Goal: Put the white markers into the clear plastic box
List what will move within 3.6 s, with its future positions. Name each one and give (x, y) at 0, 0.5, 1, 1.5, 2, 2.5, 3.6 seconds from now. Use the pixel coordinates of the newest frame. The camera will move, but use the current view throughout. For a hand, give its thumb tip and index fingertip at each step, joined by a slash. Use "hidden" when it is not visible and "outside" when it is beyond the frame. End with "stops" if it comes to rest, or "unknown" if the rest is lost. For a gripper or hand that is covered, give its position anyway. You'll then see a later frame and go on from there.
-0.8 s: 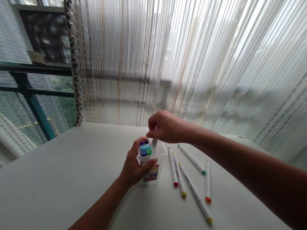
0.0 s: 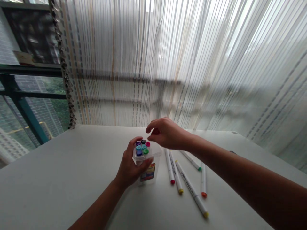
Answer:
white marker with green caps: (189, 158) (189, 158) (189, 158) (189, 158) (189, 158) (185, 161) (159, 159)
left hand: (152, 157)/(144, 140) (151, 157)/(143, 141) (154, 156)/(145, 142) (153, 156)/(145, 142) (152, 157)/(143, 142) (163, 151)/(153, 135) (154, 137)/(156, 131)
right hand: (149, 136)/(147, 136) (185, 156)/(187, 163) (185, 169)/(182, 164) (193, 157)/(189, 154) (193, 157)/(191, 154) (191, 164)/(186, 161) (172, 141)/(165, 138)

